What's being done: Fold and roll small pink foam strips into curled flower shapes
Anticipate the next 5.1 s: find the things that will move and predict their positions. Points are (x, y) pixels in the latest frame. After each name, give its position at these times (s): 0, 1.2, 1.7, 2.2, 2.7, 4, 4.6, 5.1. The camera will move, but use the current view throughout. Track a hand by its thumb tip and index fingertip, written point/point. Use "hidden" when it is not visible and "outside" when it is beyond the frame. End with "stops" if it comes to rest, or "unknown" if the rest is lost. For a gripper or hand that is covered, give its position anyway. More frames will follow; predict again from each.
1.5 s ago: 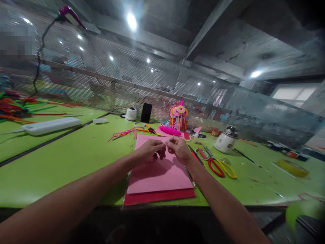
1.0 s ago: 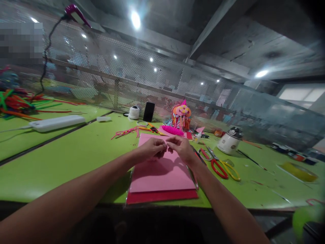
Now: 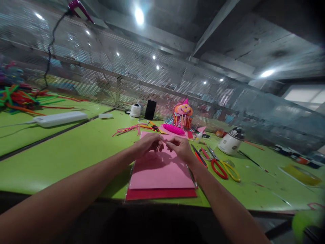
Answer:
small pink foam strip: (164, 141) (162, 154) (165, 141) (166, 137) (173, 134) (172, 139) stops
curved pink foam cutout: hidden (154, 153) (157, 136) (157, 128) (159, 130) stops
left hand: (164, 138)/(165, 142) (150, 158)/(149, 154) (163, 143)/(160, 140) (162, 130)/(163, 133) (164, 131)/(167, 131) (165, 134)/(168, 132) stops
right hand: (166, 143)/(166, 145) (163, 155)/(165, 157) (169, 142)/(167, 143) (171, 139)/(169, 139) (176, 136)/(175, 136) (174, 143)/(170, 142) stops

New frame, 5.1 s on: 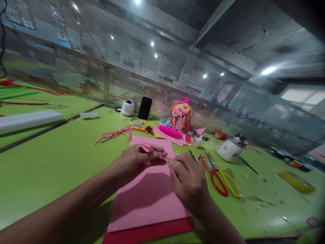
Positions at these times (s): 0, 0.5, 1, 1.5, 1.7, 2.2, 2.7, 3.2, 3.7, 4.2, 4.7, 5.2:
left hand: (161, 154)/(164, 151) (161, 155)/(164, 151) (162, 158)/(165, 152) (163, 158)/(165, 151) (164, 157)/(165, 151) (164, 157)/(164, 152) (166, 158)/(165, 156) (164, 156)/(164, 155) (166, 157)/(162, 159) (164, 160)/(165, 159) (165, 158)/(164, 163) (163, 160)/(161, 164)
right hand: (172, 167)/(167, 167) (173, 168)/(168, 169) (173, 170)/(170, 174) (172, 171)/(167, 171) (172, 170)/(166, 169) (170, 169)/(167, 171) (173, 169)/(167, 171) (170, 167)/(164, 167) (169, 165)/(163, 168) (169, 160)/(166, 164) (168, 161)/(166, 168) (167, 161)/(168, 169)

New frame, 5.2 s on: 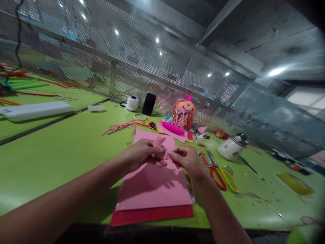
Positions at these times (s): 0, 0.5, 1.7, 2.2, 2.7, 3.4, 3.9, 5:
small pink foam strip: (169, 153) (169, 152) (166, 153) (168, 153) (165, 157) stops
curved pink foam cutout: (159, 144) (159, 143) (158, 145) (161, 149) (159, 151) stops
left hand: (167, 151)/(165, 155) (166, 151)/(165, 154) (165, 153)/(163, 155) (163, 148)/(162, 151) (159, 135)/(163, 150) (158, 141)/(162, 146) (164, 159)/(163, 147) (161, 157)/(161, 149)
right hand: (170, 152)/(171, 159) (170, 151)/(171, 158) (167, 152)/(169, 159) (170, 149)/(168, 159) (166, 157)/(168, 166) (164, 159)/(166, 166) (163, 158)/(167, 165) (165, 155)/(165, 163)

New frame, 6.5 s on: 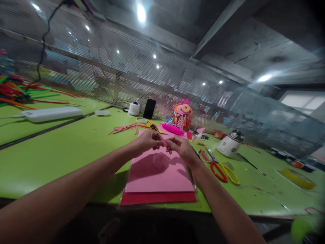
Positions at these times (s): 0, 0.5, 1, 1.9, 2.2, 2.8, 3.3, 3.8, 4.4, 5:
left hand: (166, 145)/(164, 144) (167, 144)/(165, 142) (166, 143)/(166, 137) (167, 148)/(167, 141) (168, 148)/(166, 142) (168, 150)/(165, 143) (167, 146)/(163, 143) (169, 147)/(164, 148) (163, 141)/(163, 144) (169, 143)/(162, 143)
right hand: (167, 143)/(166, 145) (169, 142)/(168, 145) (164, 146)/(163, 145) (163, 146)/(165, 149) (164, 146)/(166, 147) (164, 146)/(166, 146) (168, 138)/(166, 143) (163, 145)/(165, 148) (164, 151)/(159, 145) (163, 144)/(164, 148)

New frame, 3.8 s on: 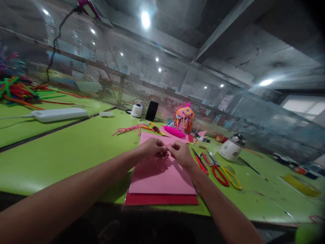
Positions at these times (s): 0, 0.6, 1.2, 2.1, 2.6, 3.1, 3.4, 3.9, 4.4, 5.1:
small pink foam strip: (167, 146) (165, 144) (167, 147) (169, 141) (169, 139) (168, 137) (168, 138) (162, 136) (165, 135) (167, 135)
red and yellow scissors: (221, 172) (221, 172) (221, 172) (221, 172) (221, 172) (224, 173) (227, 175) (230, 173) (199, 149) (200, 153)
left hand: (172, 149)/(167, 150) (166, 143)/(166, 147) (172, 145)/(166, 146) (169, 139)/(169, 139) (171, 139)/(171, 141) (172, 140)/(170, 140) (171, 139)/(170, 142) (166, 137)/(165, 139) (168, 134)/(166, 140) (170, 136)/(169, 141)
right hand: (167, 147)/(168, 150) (167, 153)/(162, 147) (166, 146)/(167, 150) (168, 143)/(165, 144) (228, 174)/(224, 169) (231, 178)/(228, 174) (232, 180)/(230, 177) (230, 176)/(226, 171) (184, 161)/(186, 154) (186, 163)/(186, 157)

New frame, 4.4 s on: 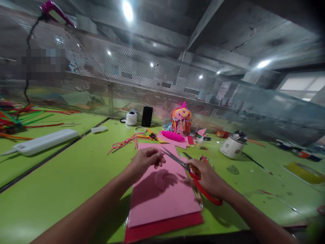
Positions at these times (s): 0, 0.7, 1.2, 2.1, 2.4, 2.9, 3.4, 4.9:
small pink foam strip: (161, 154) (163, 154) (162, 155) (164, 157) (163, 157) (172, 159) (178, 154) (176, 160)
curved pink foam cutout: (161, 179) (161, 179) (161, 179) (161, 179) (161, 179) (164, 172) (166, 162) (163, 157)
red and yellow scissors: (198, 178) (200, 180) (228, 169) (230, 174) stops
left hand: (164, 153)/(163, 159) (167, 156)/(166, 160) (164, 155)/(164, 159) (165, 157)/(162, 157) (166, 157)/(163, 161) (162, 177)/(158, 172) (167, 163)/(171, 154) (169, 164)/(173, 163)
right hand: (185, 179)/(186, 169) (187, 182)/(187, 174) (221, 164)/(224, 164) (164, 154)/(166, 158) (164, 156)/(165, 160) (173, 156)/(174, 161) (181, 156)/(180, 157) (181, 164)/(178, 160)

